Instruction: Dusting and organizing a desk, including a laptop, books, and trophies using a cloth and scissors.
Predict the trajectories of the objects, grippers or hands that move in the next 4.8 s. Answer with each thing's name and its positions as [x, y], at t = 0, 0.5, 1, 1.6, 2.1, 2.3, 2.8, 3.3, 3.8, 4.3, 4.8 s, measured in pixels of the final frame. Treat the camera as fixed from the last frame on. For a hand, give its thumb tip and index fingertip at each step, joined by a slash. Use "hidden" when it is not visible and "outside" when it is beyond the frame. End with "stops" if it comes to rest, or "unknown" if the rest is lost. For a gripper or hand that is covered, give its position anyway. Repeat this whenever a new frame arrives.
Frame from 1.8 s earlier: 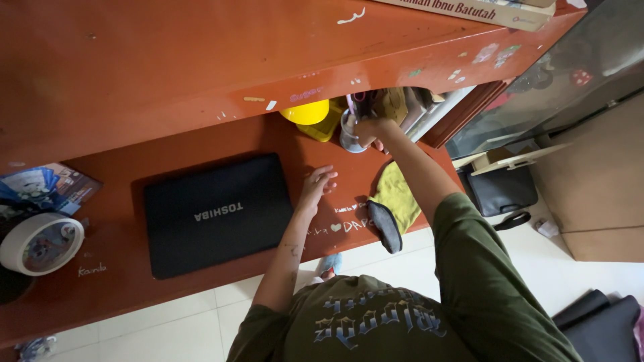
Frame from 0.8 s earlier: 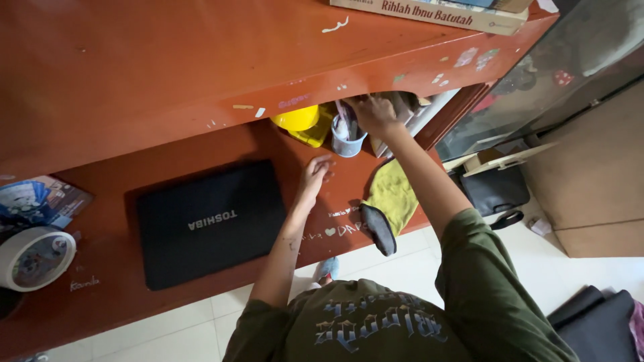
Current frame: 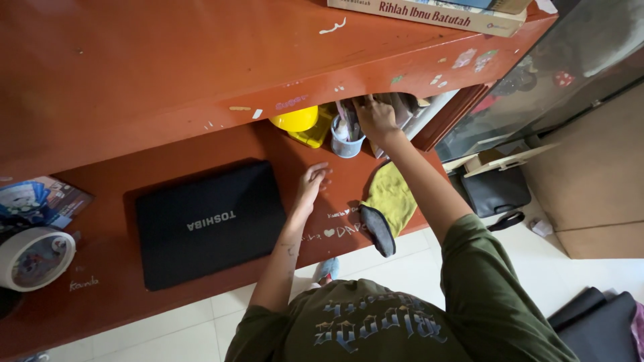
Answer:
yellow and grey cleaning cloth: [387, 206] [387, 206] [381, 207] [304, 221] [399, 228] [401, 223] [411, 218] [415, 214] [419, 215] [393, 225] [412, 212]
left hand: [323, 171]/[327, 163] [323, 170]/[327, 162] [283, 219]/[285, 209] [276, 256]/[277, 242] [286, 253]/[289, 241] [293, 253]/[295, 241] [310, 245]/[312, 234] [318, 245]/[322, 238] stops
right hand: [365, 110]/[351, 89] [367, 116]/[352, 92] [353, 201]/[376, 181] [280, 224]/[281, 197] [375, 225]/[390, 202] [384, 202]/[399, 181] [393, 199]/[406, 179] [406, 182]/[432, 169] [409, 186]/[430, 173] [370, 218]/[386, 199] [411, 180]/[437, 166]

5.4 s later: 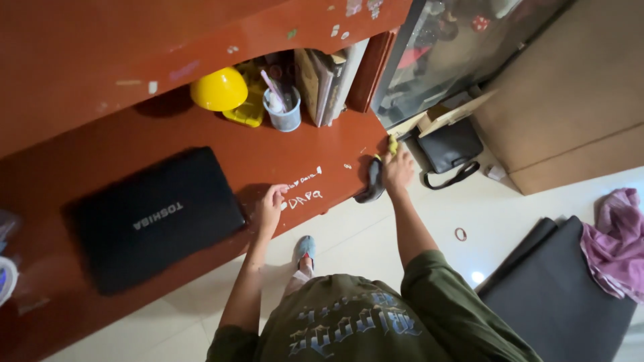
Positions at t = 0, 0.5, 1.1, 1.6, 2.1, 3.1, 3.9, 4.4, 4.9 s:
yellow and grey cleaning cloth: [380, 169] [405, 223] [324, 243] [248, 352] outside outside [309, 357] [343, 319] [288, 250]
left hand: [280, 190]/[285, 185] [273, 254]/[276, 247] [306, 273]/[296, 257] [246, 358]/[229, 351] outside outside [308, 342]/[302, 333] [316, 321]/[308, 311] [261, 232]/[256, 227]
right hand: [386, 154]/[400, 140] [410, 208]/[411, 206] [333, 226]/[331, 221] [258, 334]/[241, 307] outside outside [326, 341]/[311, 336] [365, 313]/[367, 295] [295, 203]/[288, 202]

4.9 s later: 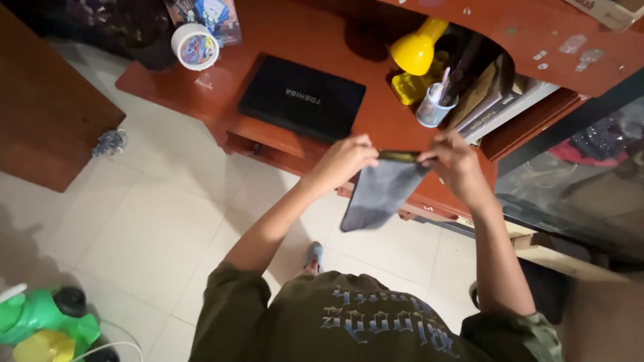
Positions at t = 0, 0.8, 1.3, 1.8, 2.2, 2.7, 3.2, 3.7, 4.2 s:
yellow and grey cleaning cloth: [382, 188] [375, 171] [372, 153] [383, 134] [377, 150] [336, 126] [323, 95] [271, 85] [260, 101]
left hand: [377, 164]/[375, 160] [362, 183]/[360, 166] [317, 165]/[317, 153] [265, 195]/[263, 183] [266, 189]/[267, 180] [248, 125]/[236, 114] [254, 121]/[232, 106] [251, 128]/[234, 110] [233, 119]/[224, 113]
right hand: [424, 160]/[422, 154] [401, 182]/[402, 177] [351, 167]/[364, 148] [365, 141]/[375, 125] [377, 150]/[380, 154] [312, 127]/[324, 109] [303, 89]/[318, 74] [250, 83]/[259, 63] [239, 107]/[244, 88]

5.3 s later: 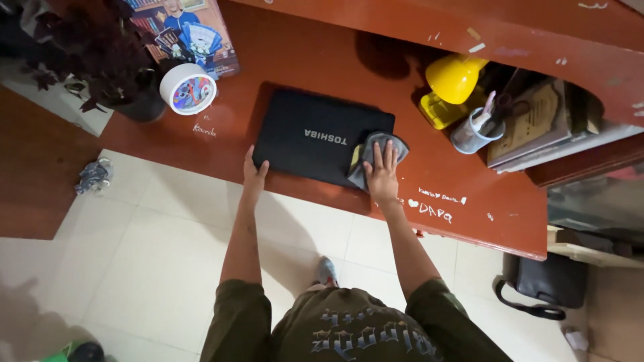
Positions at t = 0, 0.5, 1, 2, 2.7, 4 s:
yellow and grey cleaning cloth: [376, 160] [394, 180] [329, 161] [255, 100] [234, 154] outside
left hand: [269, 156]/[253, 142] [284, 153]/[265, 139] [261, 213]/[260, 200] [169, 230]/[174, 218] [183, 195]/[190, 184] [79, 138]/[88, 123]
right hand: [362, 161]/[374, 142] [391, 185]/[391, 170] [309, 163]/[317, 139] [238, 99]/[253, 81] [209, 159]/[227, 134] outside

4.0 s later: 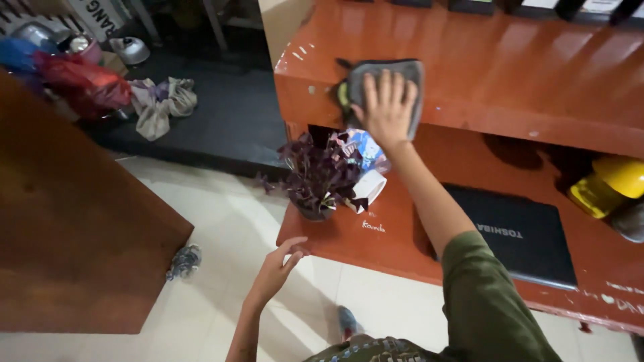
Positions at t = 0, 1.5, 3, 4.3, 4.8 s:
yellow and grey cleaning cloth: [382, 98] [615, 120] [312, 36] [635, 135] [408, 96]
left hand: [300, 253]/[304, 238] [273, 113]/[278, 104] [293, 90]/[275, 65] [298, 90]/[288, 74] [298, 92]/[288, 74]
right hand: [353, 103]/[371, 72] [609, 126]/[625, 111] [293, 39]/[298, 19] [630, 121]/outside [390, 101]/[401, 78]

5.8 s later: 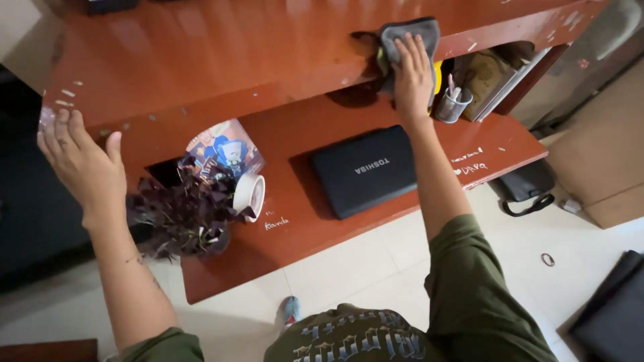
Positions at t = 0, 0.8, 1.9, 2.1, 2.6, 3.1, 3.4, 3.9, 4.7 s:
yellow and grey cleaning cloth: [408, 55] [451, 230] [428, 167] [444, 165] [479, 147] [488, 141] [524, 124] stops
left hand: [114, 141]/[77, 123] [314, 218]/[305, 222] [415, 170]/[416, 169] [406, 173]/[407, 171] [403, 175]/[403, 172] [437, 140]/[438, 135] [518, 33]/[522, 25] outside outside
right hand: [397, 61]/[399, 38] [464, 217]/[459, 218] [411, 182]/[411, 162] [428, 178]/[429, 157] [455, 154]/[466, 136] [472, 141]/[474, 127] [599, 28]/[594, 19] outside outside

